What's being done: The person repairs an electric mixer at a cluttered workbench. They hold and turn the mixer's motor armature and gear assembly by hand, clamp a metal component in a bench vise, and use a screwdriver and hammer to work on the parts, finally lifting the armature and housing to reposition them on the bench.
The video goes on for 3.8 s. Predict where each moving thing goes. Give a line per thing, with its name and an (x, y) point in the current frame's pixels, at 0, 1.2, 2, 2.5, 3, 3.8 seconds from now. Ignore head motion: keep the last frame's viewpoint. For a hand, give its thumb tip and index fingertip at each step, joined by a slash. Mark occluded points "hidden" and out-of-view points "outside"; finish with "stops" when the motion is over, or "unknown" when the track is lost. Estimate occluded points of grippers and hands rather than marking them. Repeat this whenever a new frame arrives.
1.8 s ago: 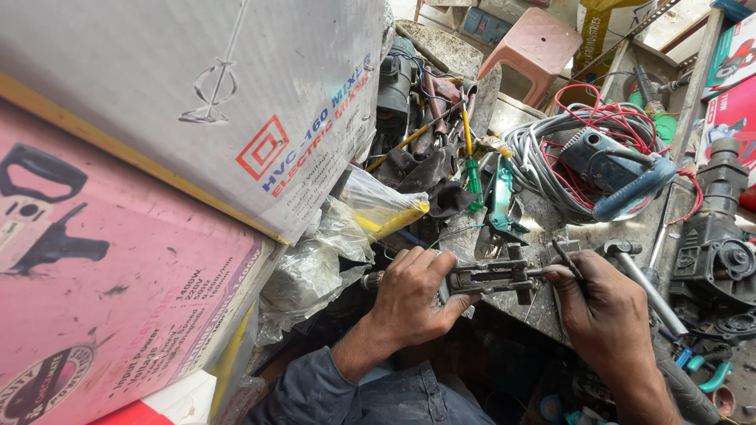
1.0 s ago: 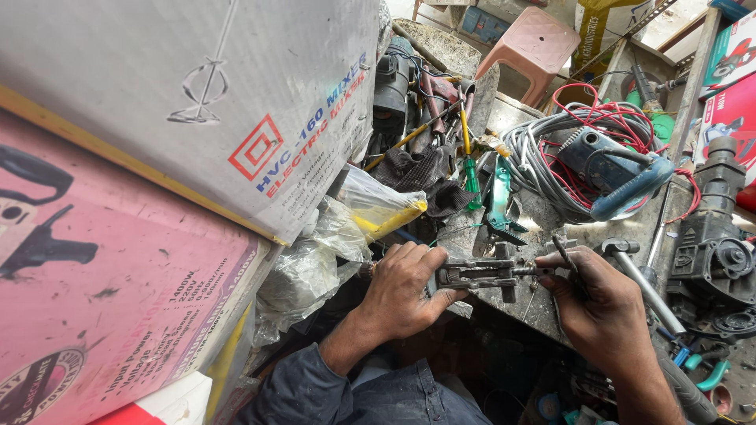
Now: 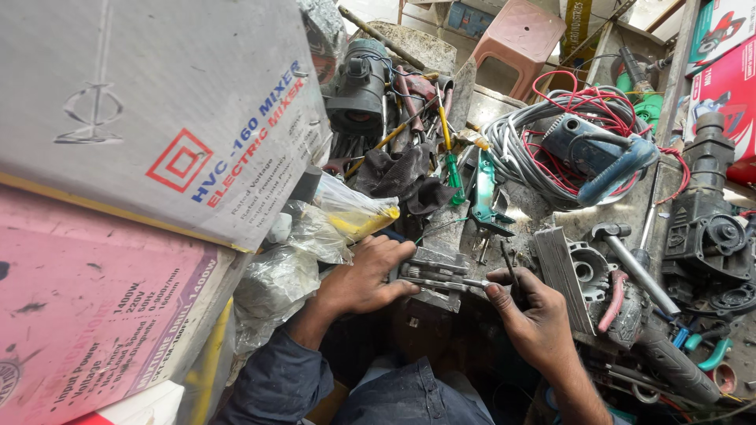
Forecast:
thin steel wrench: (512, 269) (428, 271) (435, 263) (483, 348) (441, 332) (428, 339)
left hand: (415, 292)/(410, 253) (417, 290)/(415, 246) (422, 286)/(420, 242) (424, 285)/(418, 238) stops
right hand: (492, 287)/(494, 279) (428, 295)/(439, 261) (436, 292)/(446, 264) (491, 357)/(487, 340) (447, 344)/(443, 328) (426, 318)/(422, 325)

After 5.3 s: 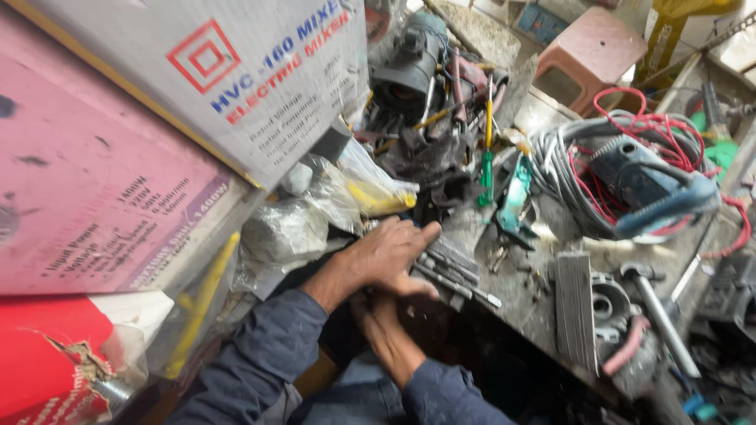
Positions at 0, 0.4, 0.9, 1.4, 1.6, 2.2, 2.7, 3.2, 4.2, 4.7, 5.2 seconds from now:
thin steel wrench: hidden hidden hidden hidden hidden (507, 314) (510, 290) (512, 284) (502, 282) (472, 316) (472, 325)
left hand: (431, 298)/(435, 222) (433, 300)/(434, 225) (433, 301)/(437, 228) (432, 302)/(434, 233) (430, 299)/(431, 228) (443, 291)/(437, 222) (442, 285)/(436, 220) (443, 289)/(436, 222) (445, 294)/(436, 223) stops
right hand: (381, 257)/(372, 240) (380, 250)/(365, 234) (379, 255)/(361, 241) (345, 261)/(318, 261) (313, 300)/(301, 319) (521, 322)/(520, 315) (516, 290)/(513, 283) (517, 281)/(512, 276) (495, 272)/(488, 270) (461, 322)/(471, 297) (461, 327)/(469, 315)

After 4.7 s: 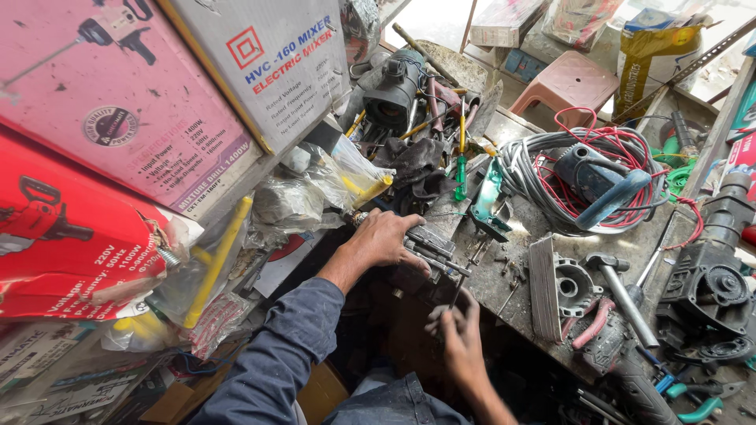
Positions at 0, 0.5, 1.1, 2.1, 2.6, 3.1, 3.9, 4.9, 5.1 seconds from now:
thin steel wrench: (454, 302) (448, 299) (478, 258) (444, 317) (476, 254) (477, 260) (469, 284) (456, 311) (456, 308)
right hand: (444, 307)/(453, 286) (439, 302)/(445, 290) (486, 232)/(476, 233) (428, 338)/(428, 326) (493, 198)/(485, 208) (477, 275)/(477, 247) (464, 265)/(461, 275) (457, 321)/(436, 347) (455, 317)/(439, 346)

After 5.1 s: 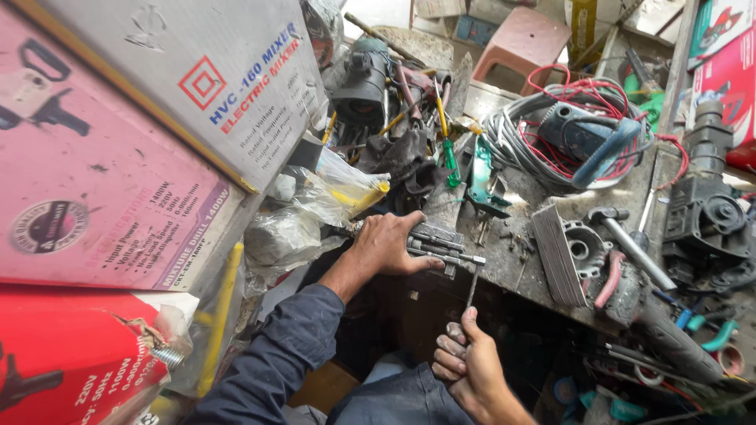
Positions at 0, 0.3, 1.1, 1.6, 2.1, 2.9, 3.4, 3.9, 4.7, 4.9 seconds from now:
thin steel wrench: (471, 295) (475, 296) (461, 264) (486, 239) (484, 245) (475, 274) (465, 301) (472, 280) (482, 247) (483, 244)
right hand: (472, 305)/(463, 338) (476, 302)/(463, 310) (462, 260)/(451, 252) (483, 169)/(477, 164) (488, 242)/(480, 220) (480, 270)/(470, 304) (437, 323)/(451, 313) (435, 312)/(445, 315) (472, 233)/(473, 209) (477, 256)/(479, 220)

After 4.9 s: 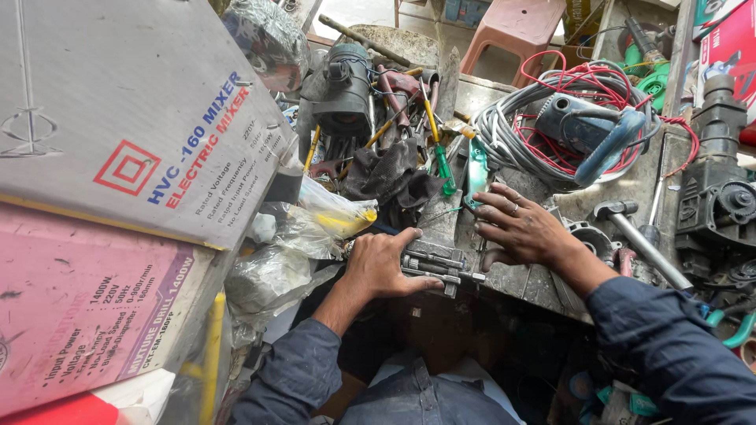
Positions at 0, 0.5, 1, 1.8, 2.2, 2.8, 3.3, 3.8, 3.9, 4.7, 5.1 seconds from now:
thin steel wrench: (483, 251) (476, 288) (474, 318) (482, 240) (485, 259) (490, 269) (486, 251) (476, 323) (478, 314) (485, 248) (476, 276)
left hand: (438, 288)/(416, 234) (440, 283)/(415, 228) (441, 285)/(416, 229) (442, 286)/(417, 233) (441, 285)/(416, 229) (442, 285)/(406, 242) stops
right hand: (478, 265)/(477, 226) (469, 297)/(458, 313) (454, 351)/(458, 316) (480, 203)/(468, 201) (486, 240)/(471, 244) (479, 264)/(474, 251) (484, 220)/(475, 220) (459, 362)/(458, 335) (470, 331)/(466, 318) (489, 171)/(480, 191) (545, 167)/(522, 183)

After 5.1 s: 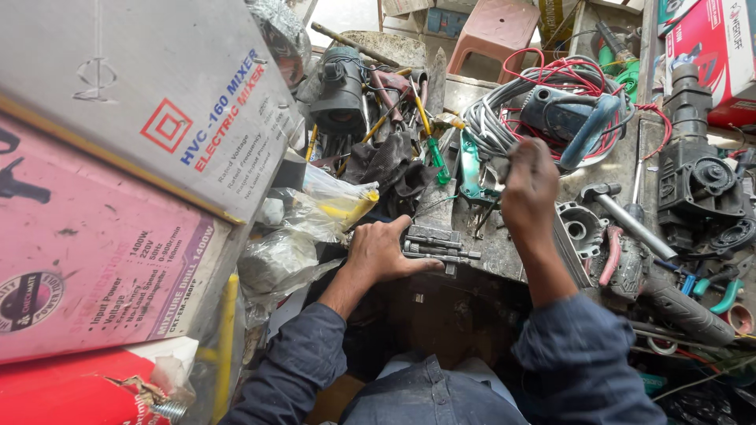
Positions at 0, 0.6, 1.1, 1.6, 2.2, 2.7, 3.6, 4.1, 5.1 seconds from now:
motor armature with bearing puller attached: (419, 247) (416, 248) (417, 248) (421, 250) (423, 253) (419, 254) (394, 253) (448, 239) (490, 211)
thin steel wrench: (472, 263) (463, 301) (449, 311) (432, 308) (434, 312) (463, 310) (523, 303) hidden hidden
left hand: (439, 269)/(400, 236) (437, 271)/(400, 236) (437, 271)/(399, 238) (440, 272)/(401, 242) (444, 275)/(406, 242) (436, 274)/(406, 241) (418, 269)/(394, 246) (475, 258)/(452, 233) (487, 222)/(510, 201)
right hand: (529, 148)/(509, 166) (512, 288)/(495, 290) (463, 297)/(453, 307) (433, 306)/(445, 322) (438, 313)/(438, 321) (381, 287)/(375, 285) (536, 314)/(530, 313) (613, 233)/(622, 224) (491, 245)/(509, 227)

